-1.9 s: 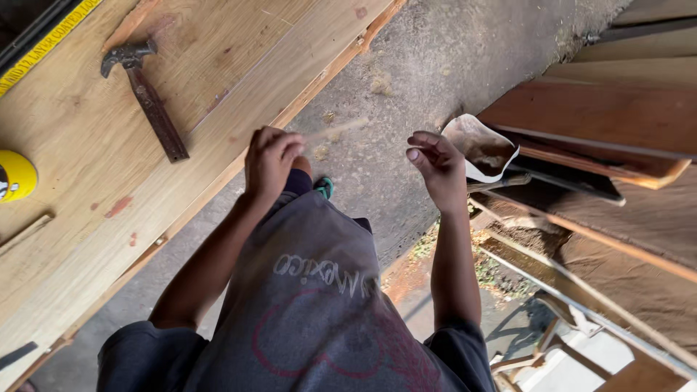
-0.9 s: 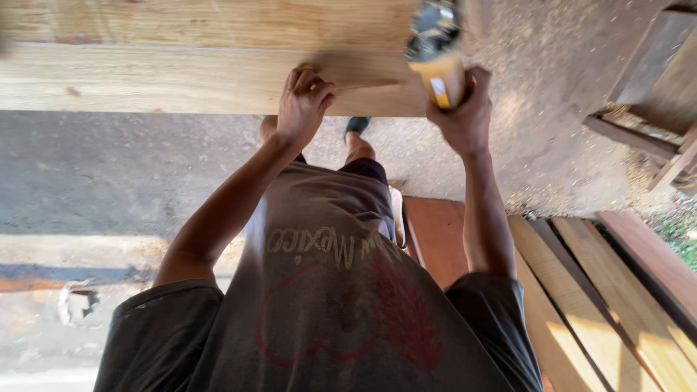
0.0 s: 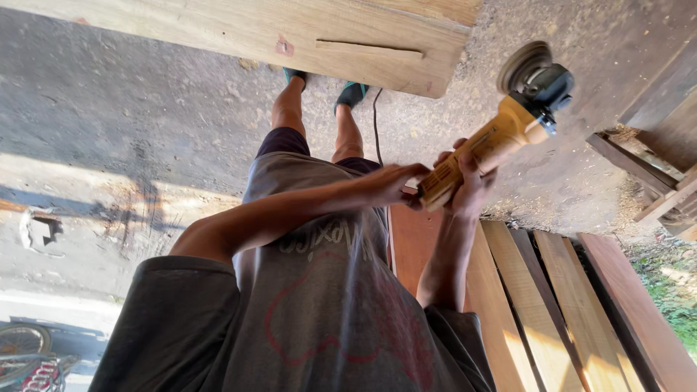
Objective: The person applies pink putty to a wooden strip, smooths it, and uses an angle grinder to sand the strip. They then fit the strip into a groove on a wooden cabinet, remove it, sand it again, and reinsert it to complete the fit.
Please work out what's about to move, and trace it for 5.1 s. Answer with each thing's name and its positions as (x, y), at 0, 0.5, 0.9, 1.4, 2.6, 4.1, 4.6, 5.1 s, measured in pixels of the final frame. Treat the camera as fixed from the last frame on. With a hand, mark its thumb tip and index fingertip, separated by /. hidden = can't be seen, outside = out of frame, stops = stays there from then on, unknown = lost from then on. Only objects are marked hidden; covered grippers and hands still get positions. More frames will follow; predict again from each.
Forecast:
thin wooden strip: (369, 47) (374, 43) (371, 48) (373, 49) (387, 53) (379, 62) (370, 54) (377, 55)
yellow angle grinder: (499, 133) (423, 129) (404, 124) (401, 126) (424, 135) (444, 150) (393, 131) (401, 132)
left hand: (419, 205)/(432, 176) (341, 35)/(348, 33) (334, 49)/(343, 41) (342, 48)/(342, 46) (337, 49)/(337, 49) (338, 46)/(339, 53) (338, 52)/(339, 52) (337, 56)/(336, 55)
right hand: (464, 153)/(477, 135) (389, 166)/(415, 144) (373, 163)/(400, 144) (371, 162)/(397, 142) (389, 166)/(414, 151) (405, 181)/(430, 165) (363, 169)/(388, 152) (369, 167)/(394, 152)

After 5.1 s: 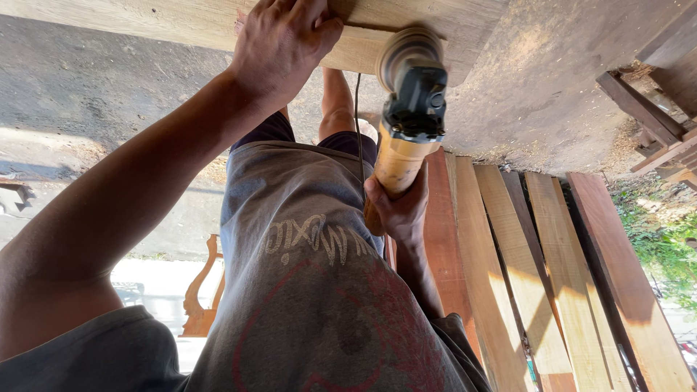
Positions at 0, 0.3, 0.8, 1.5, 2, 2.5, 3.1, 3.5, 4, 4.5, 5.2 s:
thin wooden strip: (376, 27) (365, 26) (377, 27) (376, 28) (381, 43) (365, 41) (384, 45) (383, 45) (355, 38) (384, 46) (400, 50)
yellow angle grinder: (406, 133) (392, 129) (405, 130) (405, 133) (448, 155) (399, 138) (440, 151) (427, 148) (388, 137) (452, 153) (477, 168)
left hand: (322, 32)/(321, 31) (319, 29)/(323, 29) (323, 31)/(323, 32) (323, 25)/(319, 34) (331, 30)/(330, 37) (329, 40)/(339, 31) (330, 34)/(339, 15) (328, 34)/(339, 20) (327, 36)/(332, 29) (324, 30)/(334, 15) (352, 49)/(388, 49)
right hand: (369, 179)/(397, 154) (359, 178)/(387, 154) (369, 177)/(394, 154) (376, 178)/(402, 154) (403, 198)/(428, 172) (363, 186)/(391, 160) (397, 189)/(423, 165) (387, 190)/(414, 167) (356, 184)/(383, 159) (408, 192)/(430, 168) (436, 199)/(454, 179)

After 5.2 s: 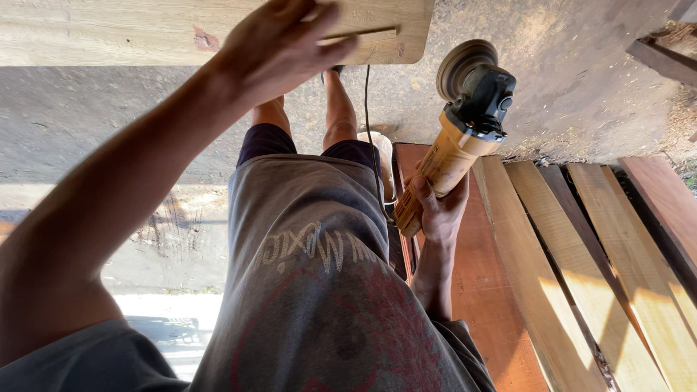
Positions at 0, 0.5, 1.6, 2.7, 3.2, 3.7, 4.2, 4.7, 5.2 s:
thin wooden strip: (354, 34) (357, 26) (336, 24) (355, 22) (347, 19) (353, 10) (359, 2) (367, 13) (337, 7)
yellow angle grinder: (457, 139) (455, 142) (382, 113) (457, 124) (457, 131) (471, 132) (483, 140) (483, 149) (448, 138)
left hand: (308, 43)/(341, 35) (326, 18)/(316, 19) (305, 35)/(304, 29) (303, 26)/(305, 26) (297, 12)/outside (311, 22)/(323, 1) outside (343, 8)/(340, 5) (309, 11)/(311, 8)
right hand: (418, 177)/(438, 156) (414, 185)/(434, 161) (349, 167)/(378, 138) (414, 170)/(435, 149) (415, 175)/(436, 152) (428, 174)/(449, 147) (437, 184)/(459, 156) (441, 186)/(461, 158) (409, 183)/(432, 155)

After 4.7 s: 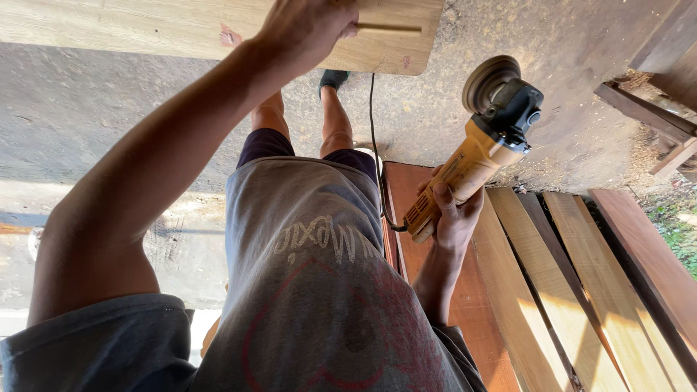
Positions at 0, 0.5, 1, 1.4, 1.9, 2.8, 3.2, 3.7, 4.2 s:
thin wooden strip: (376, 27) (350, 19) (361, 42) (353, 37) (343, 36) (337, 33) (356, 38) (363, 44) (364, 48)
yellow angle grinder: (477, 152) (445, 142) (454, 136) (410, 125) (381, 117) (373, 119) (395, 129) (456, 145) (454, 152)
left hand: (355, 21)/(352, 18) (324, 20)/(327, 17) (318, 27)/(323, 35) (316, 32)/(322, 29) (309, 33)/(323, 23) (315, 33)/(319, 30) (316, 34)/(320, 35) (308, 31)/(314, 25) (318, 38)/(322, 29)
right hand: (438, 184)/(456, 162) (408, 181)/(429, 158) (413, 177)/(435, 154) (375, 169)/(401, 143) (350, 163)/(378, 139) (344, 163)/(372, 142) (364, 171)/(391, 152) (419, 176)/(440, 157) (417, 186)/(438, 166)

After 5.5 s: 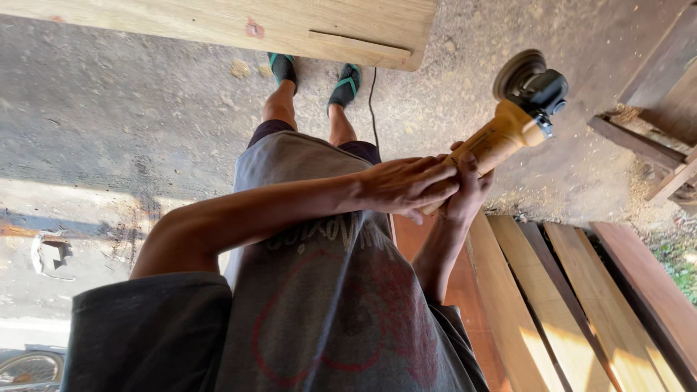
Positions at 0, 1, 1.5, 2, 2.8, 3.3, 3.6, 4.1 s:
thin wooden strip: (360, 42) (336, 37) (182, 125) (87, 166) outside outside outside outside
yellow angle grinder: (501, 131) (549, 135) (335, 4) outside outside hidden hidden hidden
left hand: (417, 224)/(452, 187) (322, 55)/(316, 49) (190, 133)/(202, 128) (116, 176)/(128, 169) outside outside outside outside
right hand: (468, 155)/(477, 138) (532, 119)/(529, 76) outside outside outside outside outside outside

